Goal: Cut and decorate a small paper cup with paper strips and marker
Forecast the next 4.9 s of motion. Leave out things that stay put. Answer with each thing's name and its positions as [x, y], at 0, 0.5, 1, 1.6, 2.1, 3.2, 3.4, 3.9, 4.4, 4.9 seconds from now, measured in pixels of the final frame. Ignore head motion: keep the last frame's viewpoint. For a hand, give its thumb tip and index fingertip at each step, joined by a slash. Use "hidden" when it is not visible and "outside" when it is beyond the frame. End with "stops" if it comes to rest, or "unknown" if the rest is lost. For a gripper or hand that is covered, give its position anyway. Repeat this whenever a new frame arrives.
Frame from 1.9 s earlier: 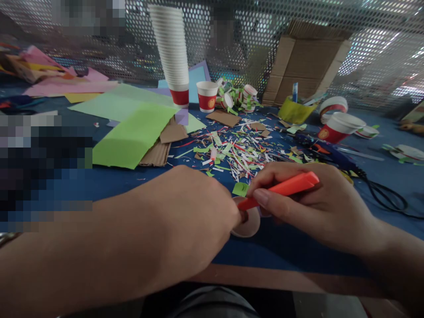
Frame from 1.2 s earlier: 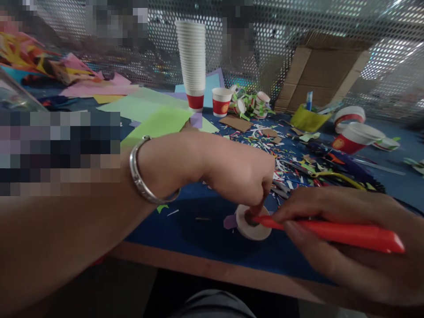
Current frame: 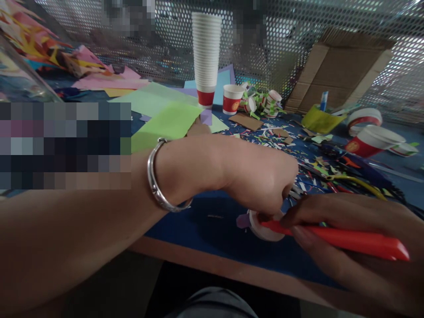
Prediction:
orange-red marker: [333, 238] [340, 238] [349, 227] [379, 202] [338, 205] [319, 204] [323, 208] [315, 210] [328, 211] [344, 206]
left hand: [269, 203]/[263, 217] [271, 211]/[265, 222] [263, 205]/[261, 224] [261, 211]/[262, 228] [248, 235]/[254, 241] [265, 248]/[267, 238] [285, 254]/[264, 245] [255, 245]/[256, 247] unknown
right hand: [297, 227]/[293, 239] [304, 226]/[295, 234] [316, 216]/[306, 228] [328, 195]/[331, 209] [302, 202]/[303, 212] [287, 203]/[286, 209] [291, 206]/[291, 217] [282, 211]/[277, 213] [292, 210]/[293, 216] [301, 204]/[306, 217]

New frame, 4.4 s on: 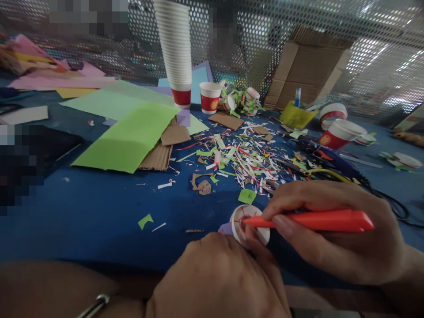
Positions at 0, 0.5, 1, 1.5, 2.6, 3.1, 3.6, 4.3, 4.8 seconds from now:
orange-red marker: [309, 221] [324, 215] [311, 231] [309, 228] [322, 227] [327, 230] [322, 222] [336, 214] [327, 210]
right hand: [273, 221]/[274, 230] [282, 214]/[288, 229] [273, 239]/[274, 247] [272, 237]/[278, 245] [284, 232]/[295, 247] [290, 233]/[293, 249] [284, 222]/[292, 239] [290, 211]/[298, 228] [286, 211]/[299, 226]

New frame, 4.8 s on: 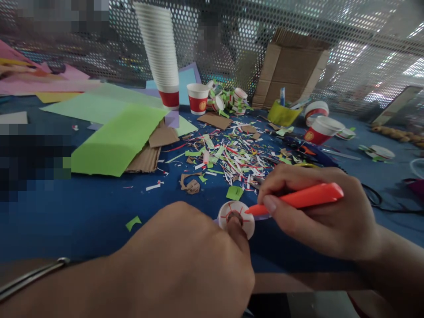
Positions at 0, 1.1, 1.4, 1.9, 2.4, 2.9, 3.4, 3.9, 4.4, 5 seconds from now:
orange-red marker: [296, 200] [278, 197] [278, 192] [284, 195] [287, 195] [281, 192] [281, 192] [271, 192] [272, 191] [278, 194]
left hand: [228, 257]/[241, 228] [237, 258]/[240, 241] [235, 255]/[245, 234] [235, 255]/[242, 237] [240, 266]/[247, 235] [240, 262]/[247, 234] [240, 261]/[246, 234] [238, 265]/[247, 236] [234, 257]/[247, 231] [236, 264]/[245, 236]
right hand: [263, 204]/[273, 216] [248, 198]/[266, 218] [251, 193]/[262, 212] [254, 195]/[265, 214] [256, 194]/[264, 213] [254, 188]/[257, 208] [253, 188]/[255, 204] [244, 186]/[250, 204] [246, 185]/[249, 202] [252, 188]/[257, 208]

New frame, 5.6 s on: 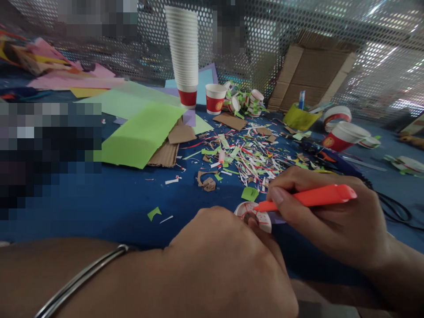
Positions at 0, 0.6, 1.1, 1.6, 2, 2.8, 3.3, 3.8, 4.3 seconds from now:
orange-red marker: [305, 198] [299, 197] [290, 200] [289, 198] [290, 194] [295, 200] [293, 202] [320, 193] [315, 224]
left hand: [252, 257]/[257, 238] [249, 264]/[258, 241] [249, 270]/[254, 257] [245, 263]/[250, 253] [246, 260]/[255, 242] [243, 260]/[251, 251] [243, 267]/[246, 264] [246, 232]/[237, 251] [250, 212]/[242, 229]
right hand: [274, 190]/[277, 209] [269, 189]/[270, 206] [261, 198]/[263, 213] [259, 198]/[264, 212] [262, 188]/[266, 206] [265, 194]/[264, 211] [261, 197]/[262, 214] [279, 186]/[280, 201] [272, 220]/[278, 235]

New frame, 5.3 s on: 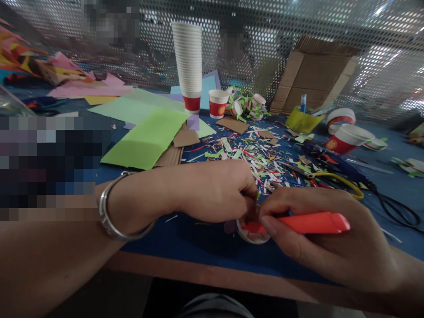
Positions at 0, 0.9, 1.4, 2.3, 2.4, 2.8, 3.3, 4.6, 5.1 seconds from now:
orange-red marker: [298, 224] [301, 223] [303, 226] [301, 225] [300, 224] [301, 221] [300, 222] [310, 224] [308, 224]
right hand: [262, 222]/[268, 236] [260, 221]/[269, 234] [266, 223]/[267, 237] [263, 221]/[268, 237] [262, 220]/[267, 236] [261, 217]/[267, 232] [261, 218]/[267, 235] [273, 224]/[284, 244] [270, 222]/[283, 243]

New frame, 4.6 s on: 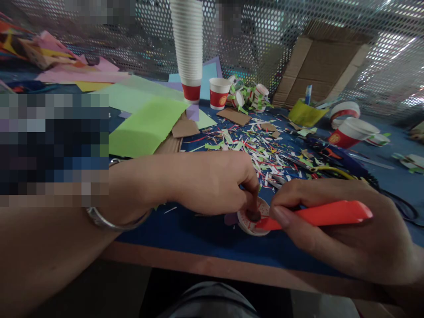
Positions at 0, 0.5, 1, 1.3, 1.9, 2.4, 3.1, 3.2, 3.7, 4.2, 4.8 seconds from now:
orange-red marker: [314, 216] [312, 216] [317, 216] [320, 216] [308, 215] [309, 216] [311, 217] [312, 216] [316, 207] [320, 205] [322, 204]
right hand: [275, 215]/[286, 236] [272, 214]/[285, 235] [277, 210]/[286, 232] [277, 213]/[286, 234] [268, 212]/[275, 228] [268, 218]/[275, 234] [270, 216]/[283, 237] [270, 216]/[279, 234] [277, 205]/[288, 224] [280, 198]/[295, 224] [281, 198]/[292, 222]

